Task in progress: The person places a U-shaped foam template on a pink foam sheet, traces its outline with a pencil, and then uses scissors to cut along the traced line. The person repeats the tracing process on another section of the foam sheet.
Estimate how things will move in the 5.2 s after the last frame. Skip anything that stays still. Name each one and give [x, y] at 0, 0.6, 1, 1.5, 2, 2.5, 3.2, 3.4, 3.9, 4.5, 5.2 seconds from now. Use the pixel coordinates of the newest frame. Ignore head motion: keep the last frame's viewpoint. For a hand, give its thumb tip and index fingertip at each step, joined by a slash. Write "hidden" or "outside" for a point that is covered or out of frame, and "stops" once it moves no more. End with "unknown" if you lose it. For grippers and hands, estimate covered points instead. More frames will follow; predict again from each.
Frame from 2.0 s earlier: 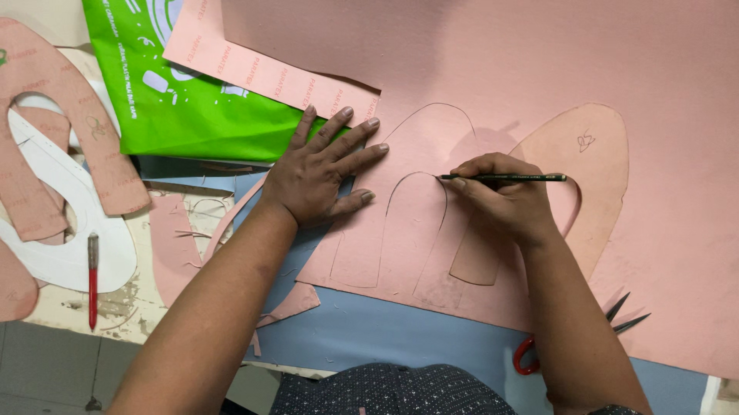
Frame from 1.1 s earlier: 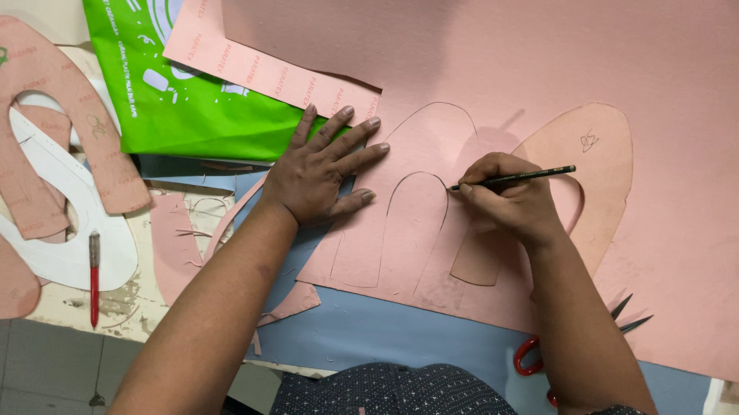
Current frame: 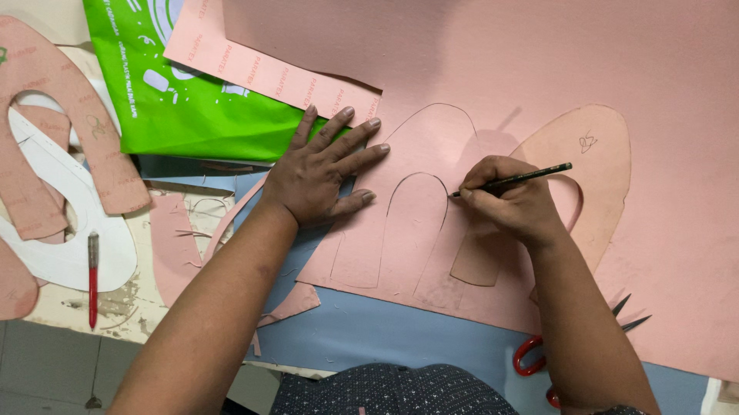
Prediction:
dark green pencil: [512, 180] [519, 224] [513, 217] [513, 217] [513, 217] [513, 217] [512, 218] [513, 217] [510, 221] [522, 222] [506, 243]
peach U-shaped foam template: [570, 159] [570, 195] stops
right hand: [471, 196]/[470, 194] [480, 213]/[479, 208] [471, 209]/[469, 202] [472, 212]/[470, 206] [470, 213]/[470, 210] [471, 213]/[471, 210] [470, 215]/[470, 212] [471, 214]/[470, 212] [466, 222]/[466, 218] [476, 221]/[476, 217] [470, 229]/[471, 219]

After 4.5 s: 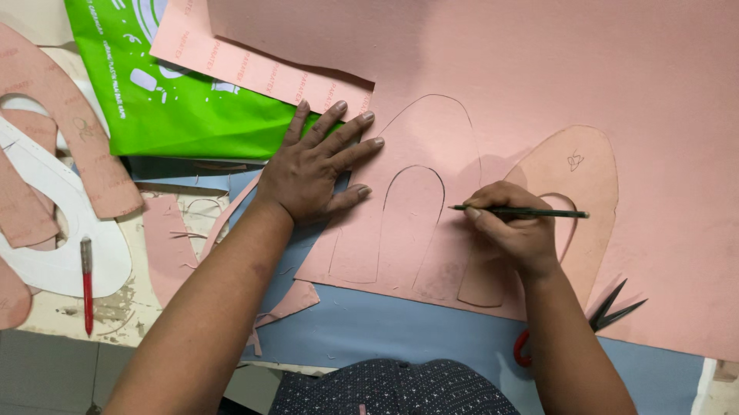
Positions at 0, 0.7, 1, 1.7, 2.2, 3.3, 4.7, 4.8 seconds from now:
dark green pencil: [518, 211] [503, 232] stops
right hand: [473, 212]/[472, 208] [467, 220]/[468, 210] [464, 219]/[466, 210] [465, 218]/[467, 207] [464, 217]/[465, 207] [464, 219]/[464, 210] [464, 224]/[465, 216] [463, 227]/[462, 219]

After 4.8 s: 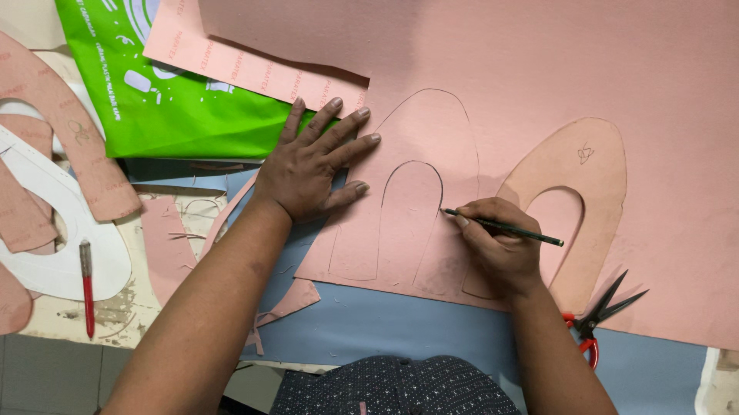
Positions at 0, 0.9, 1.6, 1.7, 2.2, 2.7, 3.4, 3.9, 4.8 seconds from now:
dark green pencil: [502, 226] [498, 236] [499, 236] [497, 237] [499, 237] [498, 238] [495, 242] [495, 244] [458, 199]
right hand: [462, 222]/[461, 213] [459, 225]/[462, 216] [461, 226]/[461, 218] [460, 228]/[459, 219] [461, 228]/[460, 219] [460, 232]/[458, 225] [456, 238]/[455, 232] [457, 242]/[456, 235] [427, 188]/[423, 173]

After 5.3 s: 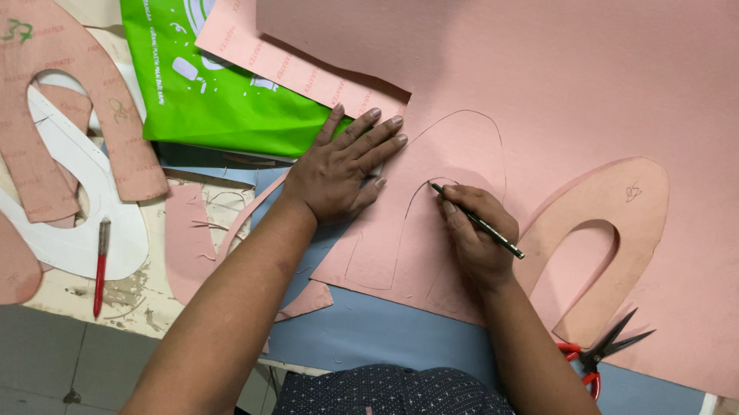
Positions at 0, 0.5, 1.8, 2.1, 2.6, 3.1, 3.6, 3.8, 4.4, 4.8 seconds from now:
right hand: [448, 204]/[446, 190] [445, 207]/[441, 194] [442, 209]/[436, 197] [443, 214]/[436, 201] [443, 216]/[435, 204] [440, 217]/[433, 206] [438, 218]/[432, 208] stops

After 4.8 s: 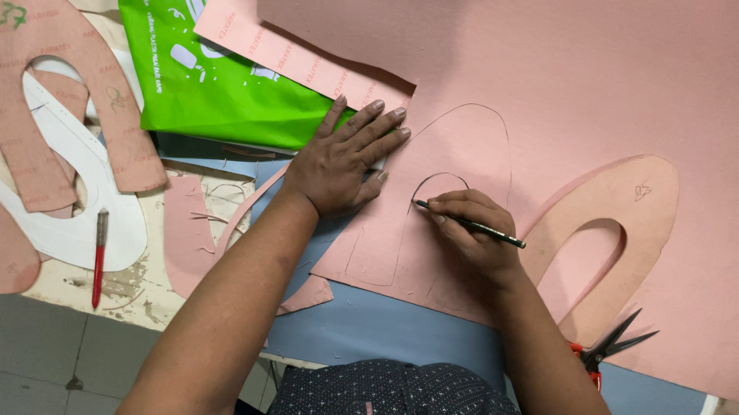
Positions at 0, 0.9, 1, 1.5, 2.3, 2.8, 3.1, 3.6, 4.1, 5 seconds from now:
dark green pencil: [469, 222] [467, 226] [468, 226] [467, 228] [465, 231] [464, 234] [470, 234] [533, 265] [501, 286] [465, 237]
right hand: [438, 216]/[432, 207] [436, 222]/[432, 212] [437, 222]/[432, 212] [435, 224]/[429, 214] [435, 232]/[429, 220] [435, 235]/[427, 225] [441, 235]/[432, 223] [517, 245]/[521, 224] [497, 269]/[503, 248] [461, 216]/[467, 200]

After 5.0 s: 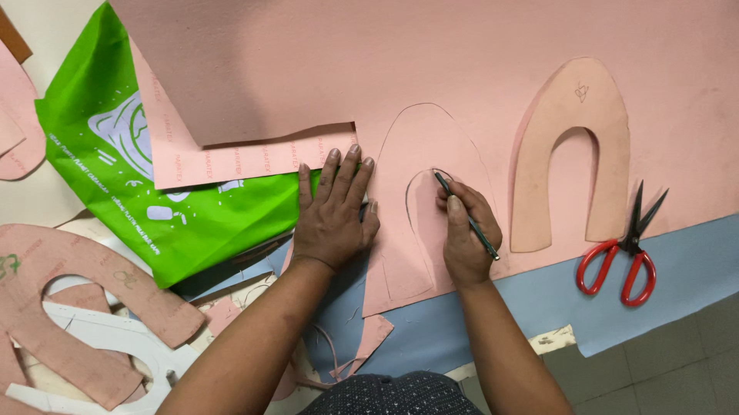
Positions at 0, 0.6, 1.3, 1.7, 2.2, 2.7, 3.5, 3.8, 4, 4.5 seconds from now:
dark green pencil: [466, 214] [460, 215] [457, 216] [454, 218] [454, 219] [452, 222] [456, 216] [458, 215] stops
right hand: [453, 199]/[450, 183] [447, 201]/[444, 184] [442, 202]/[438, 188] [439, 204]/[435, 192] [436, 207]/[431, 195] [434, 209]/[429, 197] [439, 204]/[437, 192] [441, 201]/[440, 188] [444, 200]/[442, 187] [449, 199]/[446, 186]

